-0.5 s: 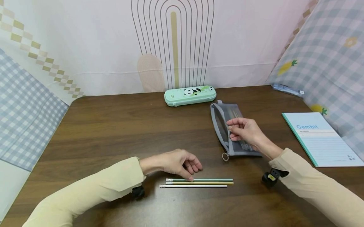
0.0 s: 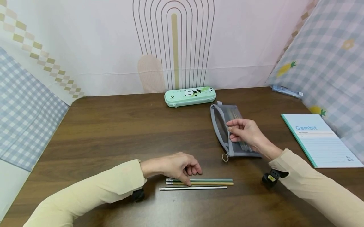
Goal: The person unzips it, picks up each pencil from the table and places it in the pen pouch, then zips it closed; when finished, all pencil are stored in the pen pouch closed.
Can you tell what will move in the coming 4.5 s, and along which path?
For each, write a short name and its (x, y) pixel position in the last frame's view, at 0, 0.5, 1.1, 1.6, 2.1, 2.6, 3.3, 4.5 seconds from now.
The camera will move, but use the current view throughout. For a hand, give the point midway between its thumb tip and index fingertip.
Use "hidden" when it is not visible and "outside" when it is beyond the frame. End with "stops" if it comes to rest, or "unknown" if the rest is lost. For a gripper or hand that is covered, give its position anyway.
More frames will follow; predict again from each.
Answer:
green pencil: (199, 180) (198, 180) (195, 139) (217, 130) (224, 132) hidden hidden hidden
left hand: (197, 180) (195, 181) (196, 141) (220, 127) (225, 126) (227, 129) (207, 166) (197, 177)

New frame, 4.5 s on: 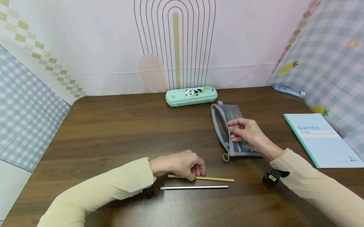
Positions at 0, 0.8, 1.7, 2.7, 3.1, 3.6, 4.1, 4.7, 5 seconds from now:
gold pencil: (201, 178) (195, 149) (218, 131) hidden hidden hidden hidden hidden hidden
black and silver pencil: (195, 187) (195, 187) (195, 187) (195, 187) (195, 187) (195, 187) (195, 185) (190, 164) (197, 144)
left hand: (198, 177) (194, 151) (221, 127) (220, 136) (206, 170) (201, 184) (198, 185) (193, 165) (202, 141)

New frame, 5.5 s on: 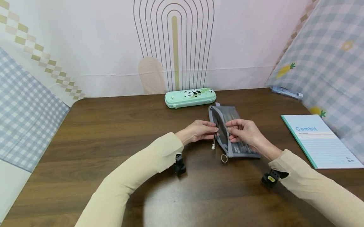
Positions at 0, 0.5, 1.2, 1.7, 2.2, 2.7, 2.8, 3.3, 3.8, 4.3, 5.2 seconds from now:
gray mesh zipper pen pouch: (232, 131) (231, 131) (230, 132) (220, 135) (217, 136) (208, 135) (206, 135) (198, 132) stops
black and silver pencil: (216, 133) (223, 135) hidden hidden hidden hidden hidden hidden hidden hidden hidden
left hand: (219, 127) (223, 126) (202, 117) (193, 121) (190, 127) (178, 128) (177, 129) (169, 130) (166, 123) (214, 152) (230, 153)
right hand: (228, 127) (228, 128) (229, 130) (224, 140) (225, 141) (241, 144) (239, 143) (230, 135) (226, 136) stops

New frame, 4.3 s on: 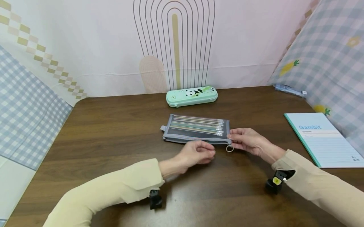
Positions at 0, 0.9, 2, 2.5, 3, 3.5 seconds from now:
left hand: (215, 151) (231, 152) (223, 147) (206, 144) (178, 140) (168, 145)
right hand: (228, 135) (228, 136) (227, 137) (229, 133) (233, 130) (234, 130)

